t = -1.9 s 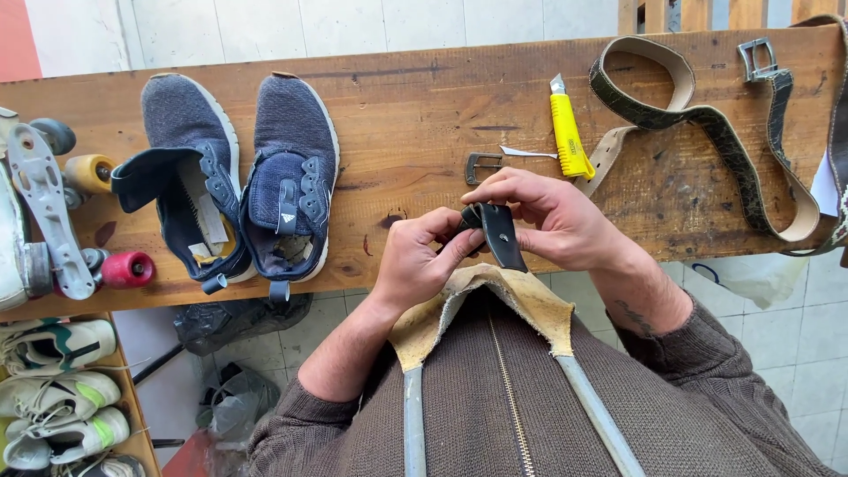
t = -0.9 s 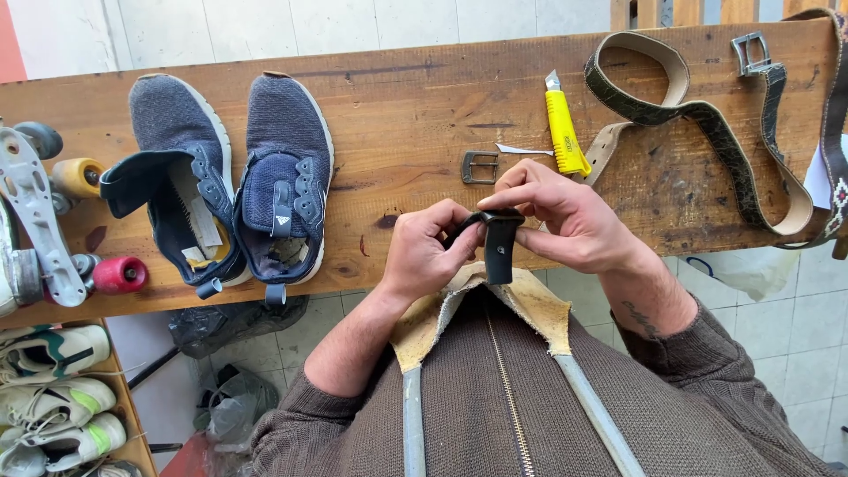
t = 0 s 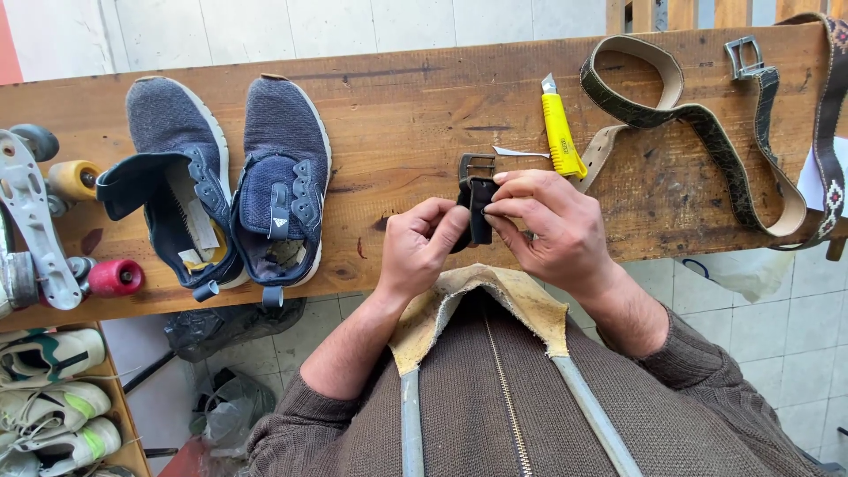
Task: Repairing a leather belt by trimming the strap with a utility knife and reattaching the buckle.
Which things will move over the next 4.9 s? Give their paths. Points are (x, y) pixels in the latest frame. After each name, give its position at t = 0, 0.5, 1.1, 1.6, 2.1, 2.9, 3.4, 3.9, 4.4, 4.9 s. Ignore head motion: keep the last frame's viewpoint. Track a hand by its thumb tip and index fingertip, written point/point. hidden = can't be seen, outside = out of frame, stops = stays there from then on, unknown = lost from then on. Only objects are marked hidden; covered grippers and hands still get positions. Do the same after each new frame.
black leather belt strap: (476, 215) (473, 212) (472, 213) (470, 214) (470, 211) (476, 197) (482, 244) (501, 228) (499, 199) (494, 192)
black belt keeper loop: hidden hidden hidden hidden hidden (468, 199) (466, 237) (477, 231) (478, 210) (473, 209)
left hand: (466, 214)/(472, 218) (470, 220)/(470, 225) (474, 218)/(477, 225) (472, 216)/(474, 221) (467, 212)/(471, 216) (465, 211)/(469, 193) (458, 216)/(457, 213) (466, 232)/(470, 220) (469, 226)/(472, 213) (478, 229)/(492, 204)
right hand: (487, 211)/(486, 209) (487, 207)/(491, 210) (498, 211)/(481, 213) (476, 213)/(480, 208) (476, 232)/(481, 203) (522, 195)/(505, 197) (529, 271)/(500, 262) (570, 222)/(527, 230) (561, 162)/(529, 185) (538, 152)/(518, 166)

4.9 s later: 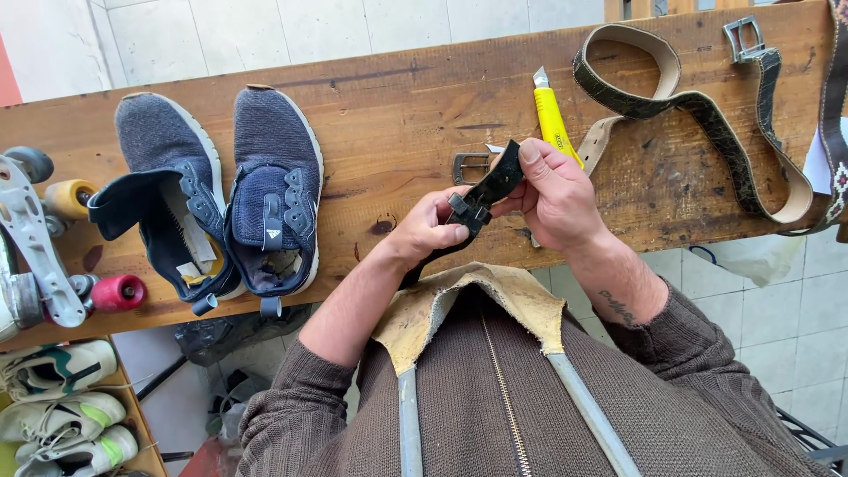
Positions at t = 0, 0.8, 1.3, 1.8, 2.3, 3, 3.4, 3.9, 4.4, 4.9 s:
black leather belt strap: (488, 191) (496, 183) (480, 193) (504, 229) (500, 243) (503, 247) (495, 245) (461, 225) (452, 203) (432, 193)
black belt keeper loop: (466, 209) (479, 194) (464, 198) hidden hidden hidden hidden hidden hidden hidden
left hand: (472, 229)/(486, 204) (478, 211)/(469, 208) (489, 214)/(470, 172) (485, 223)/(499, 219) (480, 227)/(489, 228) (485, 234)/(495, 232) (487, 242)/(495, 228) (475, 237)/(479, 204) (464, 222)/(459, 167) (446, 206)/(445, 160)
right hand: (531, 148)/(511, 163) (538, 152)/(518, 170) (499, 199)/(500, 184) (513, 228)/(515, 231) (506, 232)/(496, 209) (502, 231)/(504, 233) (493, 233)/(499, 231) (491, 223)/(495, 225) (518, 210)/(512, 202) (517, 214)/(507, 198)

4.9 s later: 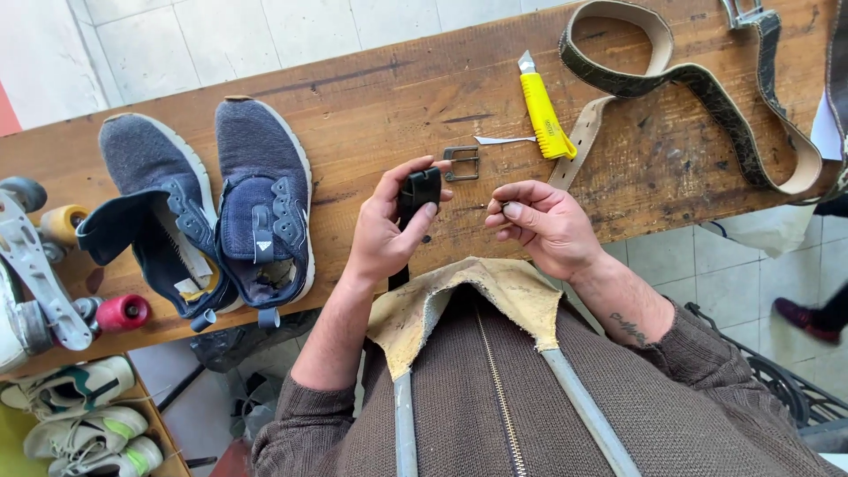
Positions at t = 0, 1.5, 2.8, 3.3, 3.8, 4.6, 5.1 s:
black leather belt strap: (419, 195) (508, 262) (733, 290) (734, 321) (691, 355) (561, 350) (563, 353)
black belt keeper loop: hidden hidden hidden hidden hidden (570, 364) (561, 345)
left hand: (434, 207)/(429, 160) (522, 274)/(516, 229) (738, 303)/(722, 278) (739, 318)/(727, 294) (707, 367)/(684, 323) (575, 378)/(529, 362) (567, 364)/(554, 338)
right hand: (509, 208)/(497, 192) (680, 242)/(657, 242) unknown

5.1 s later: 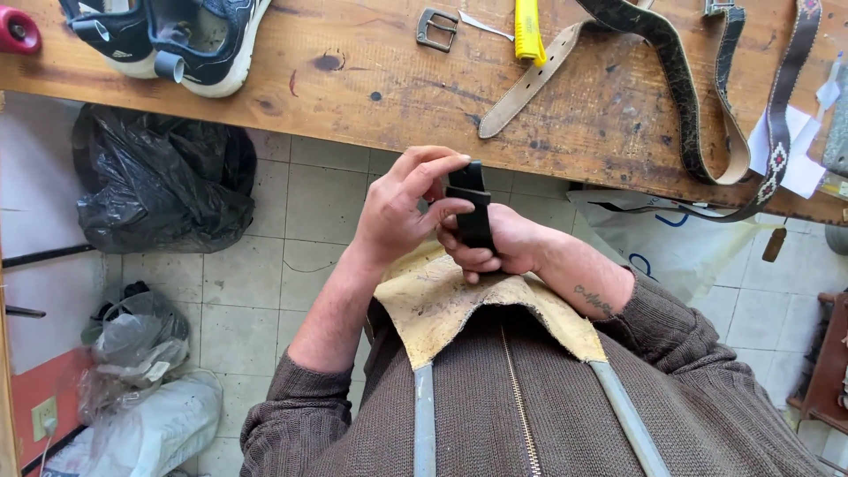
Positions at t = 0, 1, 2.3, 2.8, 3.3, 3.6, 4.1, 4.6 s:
black leather belt strap: (469, 205) (473, 211) (451, 179) (457, 155) (437, 152) (429, 153) (437, 155) (434, 174)
black belt keeper loop: (469, 195) (451, 188) hidden (453, 148) (445, 170) (448, 176) (450, 185) (442, 183)
left hand: (468, 202)/(464, 157) (442, 197)/(455, 165) (469, 209)/(461, 123) (427, 154)/(436, 121) (421, 132)/(410, 96) (395, 140)/(412, 101) (436, 156)/(427, 104) (405, 214)/(433, 162)
right hand: (447, 220)/(452, 243) (473, 189)/(466, 221) (471, 157)/(439, 151) (445, 176)/(453, 126) (430, 196)/(437, 158) (432, 200)/(434, 166) (433, 199)/(434, 203) (416, 185)/(409, 187)

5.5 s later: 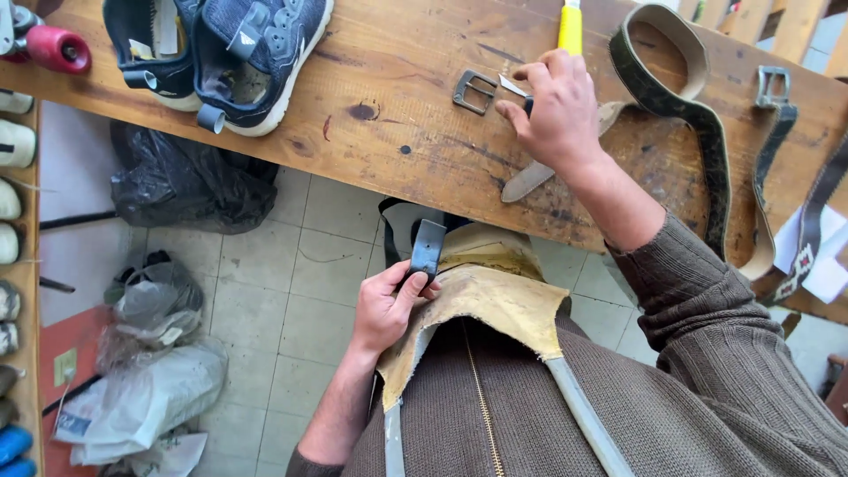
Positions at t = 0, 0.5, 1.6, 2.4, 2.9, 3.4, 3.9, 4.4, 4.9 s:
black leather belt strap: (425, 249) (433, 200) (435, 141) (441, 142) (444, 146) (453, 143) (477, 157) (492, 154) (476, 153)
dark metal belt buckle: (474, 93) (471, 107) (504, 104) (509, 138) (499, 138) (512, 135) (542, 127) (524, 130) (520, 128)
left hand: (424, 276)/(433, 275) (435, 225)/(446, 225) (433, 167)/(441, 155) (469, 163)/(451, 141) (471, 165)/(453, 147) (464, 157)/(465, 157) (456, 163)/(473, 179) (464, 155)/(473, 158) (447, 157)/(454, 162)
right hand: (498, 102)/(519, 73) (482, 100)/(490, 73) (517, 122)/(512, 114) (505, 168)/(484, 157) (491, 173)/(485, 150) (502, 160)/(504, 150) (520, 153)/(525, 143) (504, 157)/(514, 155) (500, 153)/(510, 155)

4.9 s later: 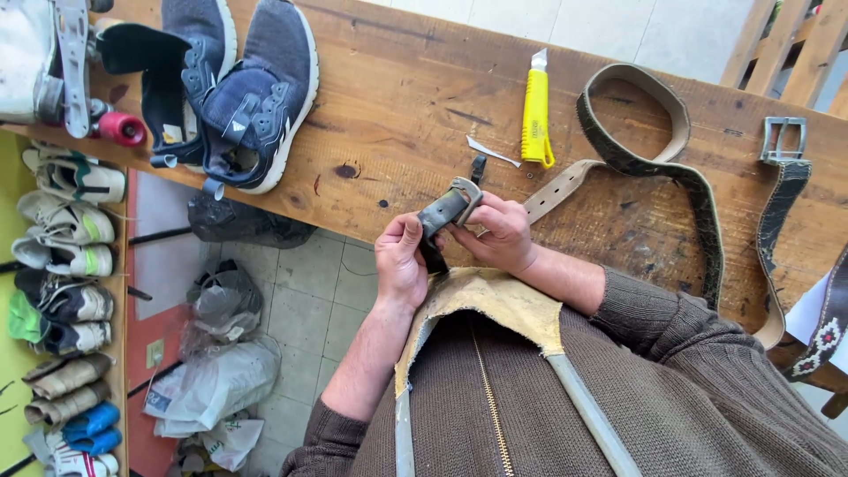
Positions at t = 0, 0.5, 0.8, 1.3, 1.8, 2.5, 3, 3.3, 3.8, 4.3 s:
black leather belt strap: (443, 212) (433, 206) (437, 208) (447, 221) (453, 244) (449, 245) (446, 250) (444, 242) (449, 234) (452, 232)
dark metal belt buckle: (464, 200) (462, 197) (466, 197) (474, 212) (477, 235) (469, 238) (465, 234) (463, 229) (454, 233) (451, 234)
left hand: (412, 218)/(424, 219) (417, 215)/(422, 219) (430, 213)/(433, 222) (446, 227)/(440, 236) (451, 253)/(442, 254) (450, 254)/(440, 255) (454, 254)/(444, 256) (453, 251)/(445, 249) (459, 257)/(447, 240) (461, 251)/(429, 240)
right hand: (449, 221)/(457, 223) (448, 221)/(446, 210) (455, 229)/(467, 203) (463, 205)/(463, 209) (466, 246)/(470, 239) (467, 235)/(472, 230) (469, 240)/(473, 227) (464, 234)/(468, 220) (455, 239)/(459, 225) (452, 235)/(459, 225)

